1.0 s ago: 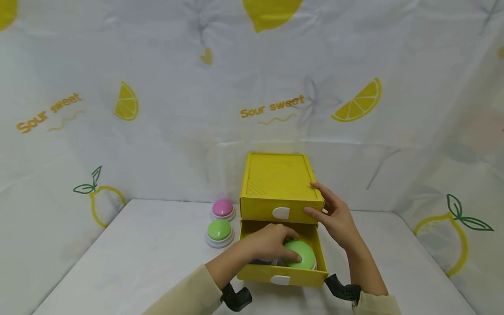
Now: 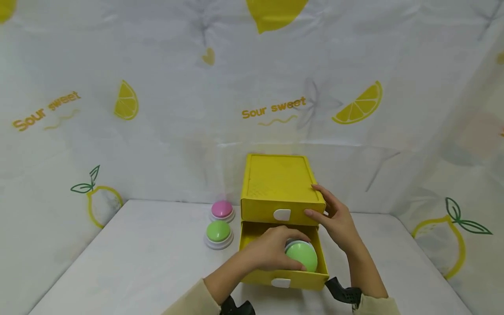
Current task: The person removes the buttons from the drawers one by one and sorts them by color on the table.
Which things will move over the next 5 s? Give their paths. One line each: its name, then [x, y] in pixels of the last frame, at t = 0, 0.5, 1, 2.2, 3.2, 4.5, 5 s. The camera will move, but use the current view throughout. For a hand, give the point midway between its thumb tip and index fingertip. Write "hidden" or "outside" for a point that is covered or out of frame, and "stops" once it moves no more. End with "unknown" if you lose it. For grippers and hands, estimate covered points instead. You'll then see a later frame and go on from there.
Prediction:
green button: [301, 256] [295, 248] [261, 234] [189, 225] [190, 231] stops
blue button: [261, 258] [261, 258] [261, 258] [261, 258] [261, 258] [263, 256] [271, 256]
left hand: [315, 259] [309, 246] [272, 228] [194, 218] [192, 225] [277, 248] [282, 250]

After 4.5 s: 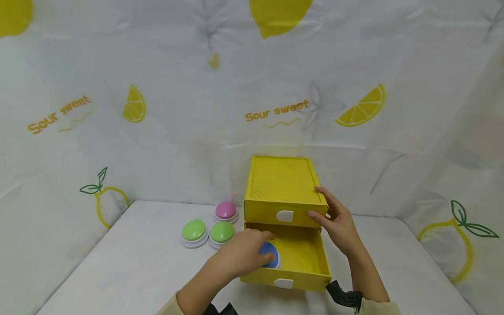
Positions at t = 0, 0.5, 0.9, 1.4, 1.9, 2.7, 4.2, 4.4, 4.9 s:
blue button: [265, 256] [274, 257] [282, 255] [287, 254] [259, 235] [208, 248] [215, 261] stops
left hand: [280, 249] [285, 251] [290, 251] [300, 252] [267, 227] [214, 238] [223, 261] stops

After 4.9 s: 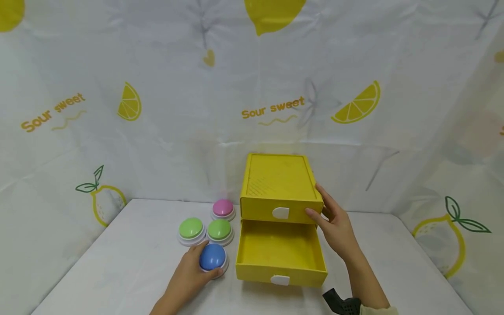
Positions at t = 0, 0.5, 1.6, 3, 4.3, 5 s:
yellow drawer with white handle: [281, 257] [281, 257] [281, 248] [278, 231] stops
yellow drawer with white handle: hidden hidden hidden [277, 249] [278, 272] [278, 274]
left hand: [221, 256] [240, 265] [282, 268] [279, 251] [280, 297] [295, 269]

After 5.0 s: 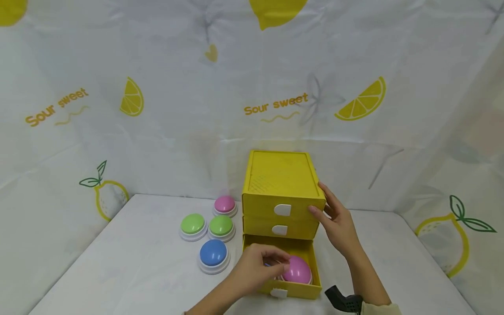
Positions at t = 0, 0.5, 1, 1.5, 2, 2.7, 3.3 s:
pink button: [296, 270] [296, 271] [296, 270] [296, 267] [273, 257] [204, 205] [198, 199]
left hand: [296, 267] [304, 264] [308, 269] [309, 267] [285, 251] [207, 199] [199, 193]

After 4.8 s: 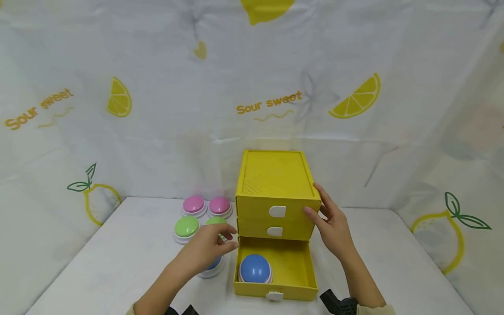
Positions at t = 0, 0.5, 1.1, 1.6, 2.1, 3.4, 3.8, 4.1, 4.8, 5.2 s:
blue button: [255, 270] [257, 269] [266, 270] [269, 272] [269, 276] [177, 248] [175, 254] stops
left hand: [244, 242] [270, 270] [281, 264] [282, 267] [283, 275] [184, 236] [181, 241] [179, 246] [182, 245] [232, 278]

